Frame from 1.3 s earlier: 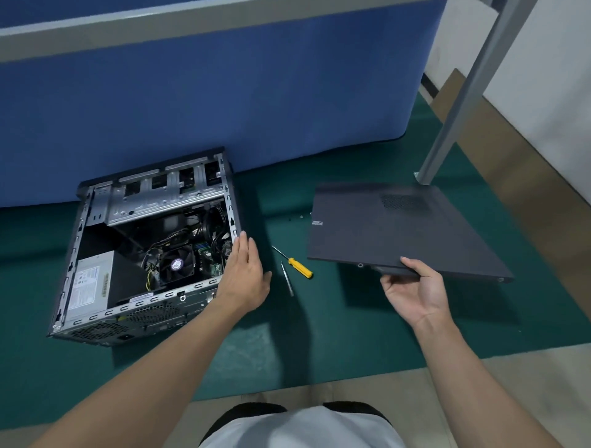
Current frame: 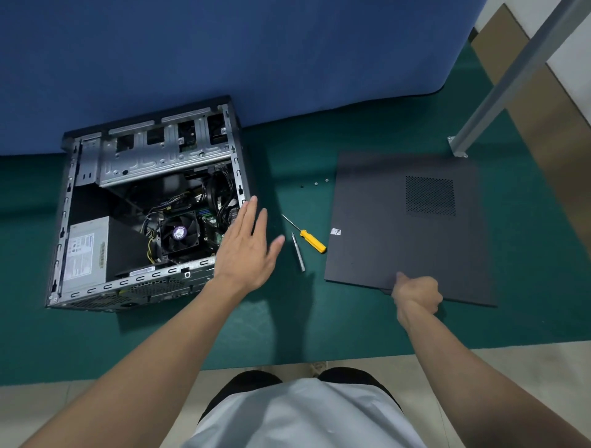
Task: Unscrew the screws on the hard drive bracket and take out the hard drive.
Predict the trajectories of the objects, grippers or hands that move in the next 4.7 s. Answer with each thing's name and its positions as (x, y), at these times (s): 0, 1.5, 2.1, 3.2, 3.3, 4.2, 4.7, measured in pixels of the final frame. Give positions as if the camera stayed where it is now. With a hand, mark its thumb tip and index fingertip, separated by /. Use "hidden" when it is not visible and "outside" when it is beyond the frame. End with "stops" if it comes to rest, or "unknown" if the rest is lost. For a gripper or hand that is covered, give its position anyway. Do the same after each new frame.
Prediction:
yellow-handled screwdriver: (308, 238) (247, 155) (231, 104) (202, 110) (201, 110) (199, 105) (198, 102)
left hand: (280, 234)/(261, 206) (223, 215)/(206, 182) (226, 169)/(214, 147) (225, 172)/(216, 147) stops
right hand: (399, 275)/(403, 288) (257, 155)/(259, 149) (238, 106)/(236, 103) (209, 99)/(214, 106) (208, 101)/(213, 106) (214, 101)/(208, 107) (199, 113)/(210, 107)

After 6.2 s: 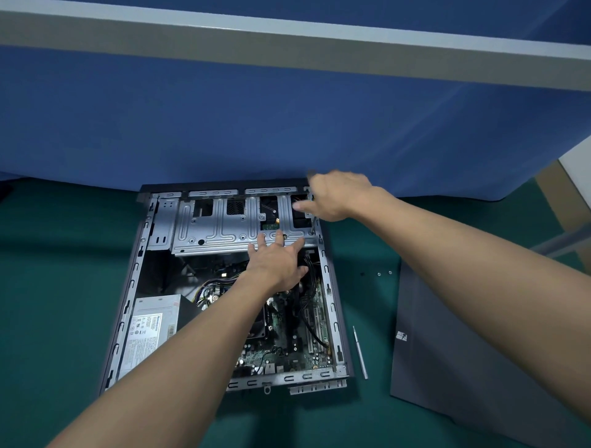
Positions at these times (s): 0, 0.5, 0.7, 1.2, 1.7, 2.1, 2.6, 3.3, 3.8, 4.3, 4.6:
yellow-handled screwdriver: hidden (319, 212) (316, 204) (316, 206) (317, 208) (317, 209) (317, 200) (332, 179) (372, 185) (381, 211) (370, 222)
left hand: (306, 264)/(300, 233) (306, 265)/(300, 233) (306, 265)/(300, 233) (306, 265)/(300, 233) (306, 265)/(301, 233) (298, 246)/(295, 242) (308, 232)/(305, 227) (309, 231)/(310, 231) (311, 229)/(308, 230) (311, 230)/(313, 228) (309, 230)/(304, 228)
right hand: (299, 201)/(315, 196) (303, 193)/(324, 198) (318, 200)/(317, 201) (319, 202)/(316, 201) (304, 203)/(323, 199) (303, 192)/(326, 194) (314, 191)/(319, 187) (326, 179)/(332, 171) (370, 179)/(378, 179) (384, 205)/(391, 208) (372, 216)/(379, 220)

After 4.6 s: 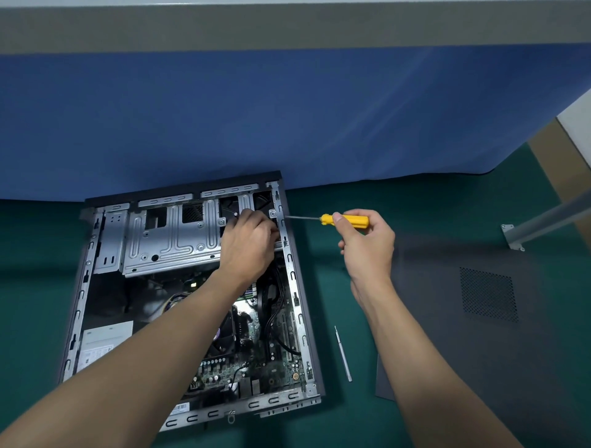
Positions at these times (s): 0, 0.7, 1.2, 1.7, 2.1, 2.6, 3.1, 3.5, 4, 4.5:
yellow-handled screwdriver: (334, 220) (334, 225) (344, 237) (313, 258) (334, 248) (354, 246) (329, 266) (319, 209) (218, 173) (211, 186)
small silver screw: hidden hidden hidden hidden (306, 232) (331, 247) (324, 259) (319, 267) (319, 267) hidden
left hand: (273, 232)/(270, 229) (275, 230)/(273, 228) (277, 230)/(272, 231) (276, 231)/(270, 229) (295, 233)/(293, 230) (308, 238)/(300, 221) (267, 253)/(263, 226) (230, 255)/(229, 228) (209, 256)/(209, 231) (211, 257)/(215, 233)
right hand: (336, 213)/(344, 217) (336, 216)/(342, 223) (356, 206)/(347, 221) (296, 234)/(307, 251) (312, 225)/(310, 238) (332, 243)/(332, 247) (328, 269)/(325, 266) (303, 204)/(311, 211) (216, 162)/(217, 156) (208, 178)/(208, 172)

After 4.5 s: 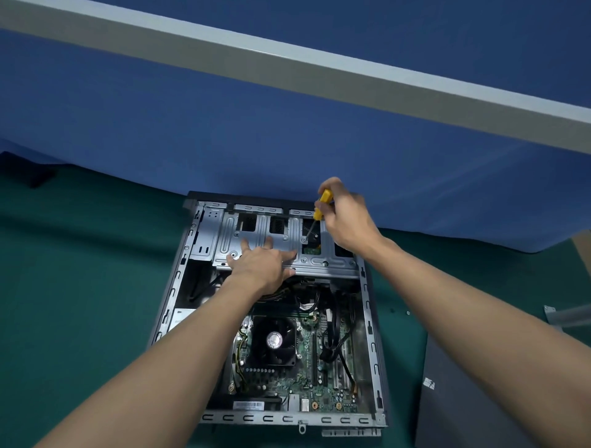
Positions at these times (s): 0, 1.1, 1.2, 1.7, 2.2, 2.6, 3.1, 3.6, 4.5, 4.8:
yellow-handled screwdriver: (320, 208) (313, 216) stops
right hand: (321, 200)/(322, 195) (314, 199)/(323, 205) (319, 200)/(326, 206) (302, 199)/(327, 210) (298, 200)/(325, 206) (303, 211)/(324, 208) (301, 204)/(327, 209) (307, 201)/(329, 207) (318, 206)/(324, 211) (315, 202)/(326, 209)

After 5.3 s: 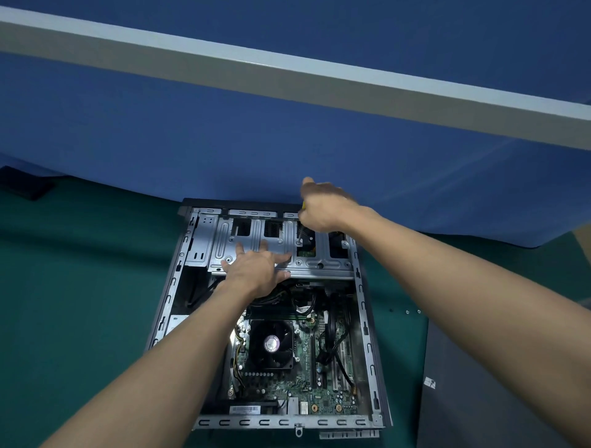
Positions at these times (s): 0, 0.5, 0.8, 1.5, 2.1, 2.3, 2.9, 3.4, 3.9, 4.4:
yellow-handled screwdriver: (303, 212) (306, 219) (308, 221) (307, 209) (313, 211) (316, 211) (361, 217) (375, 245) (385, 255) (386, 256)
left hand: (290, 273)/(290, 251) (290, 272)/(290, 251) (289, 273)/(290, 251) (286, 248)/(282, 254) (299, 242)/(295, 237) (298, 241)/(295, 237) (299, 237)/(294, 241) (290, 254)/(286, 250) (293, 248)/(289, 248) (294, 241)/(295, 232)
right hand: (301, 208)/(311, 199) (297, 203)/(321, 210) (295, 204)/(322, 211) (307, 212)/(312, 208) (309, 203)/(313, 203) (305, 206)/(318, 206) (358, 211)/(361, 215) (379, 245)/(372, 249) (388, 250)/(382, 258) (387, 250)/(380, 258)

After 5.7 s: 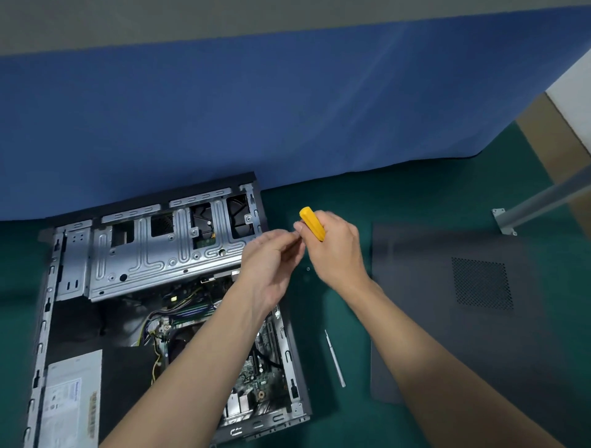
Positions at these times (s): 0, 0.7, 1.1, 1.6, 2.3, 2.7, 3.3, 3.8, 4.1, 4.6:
yellow-handled screwdriver: (317, 231) (322, 266) (332, 290) (329, 300) (325, 315) stops
hard drive with green circuit board: hidden hidden hidden hidden (223, 251) (227, 271) (214, 321) (154, 302) (162, 263) (171, 279)
small silver screw: (299, 236) (313, 260) (319, 270) (319, 270) hidden hidden hidden hidden hidden hidden
left hand: (301, 236)/(291, 237) (296, 258)/(293, 261) (296, 255)/(294, 256) (230, 270)/(231, 255) (217, 291)/(214, 279) (224, 286)/(230, 284) (217, 332)/(197, 319) (176, 320)/(139, 313) (170, 285)/(154, 267) (177, 278)/(155, 275)
right hand: (299, 223)/(310, 237) (323, 268)/(323, 266) (330, 290)/(332, 286) (308, 281)/(311, 293) (258, 256)/(277, 250) (263, 253)/(279, 254) (262, 253)/(276, 260) (262, 266)/(272, 263) (226, 296)/(236, 320) (219, 301)/(208, 323)

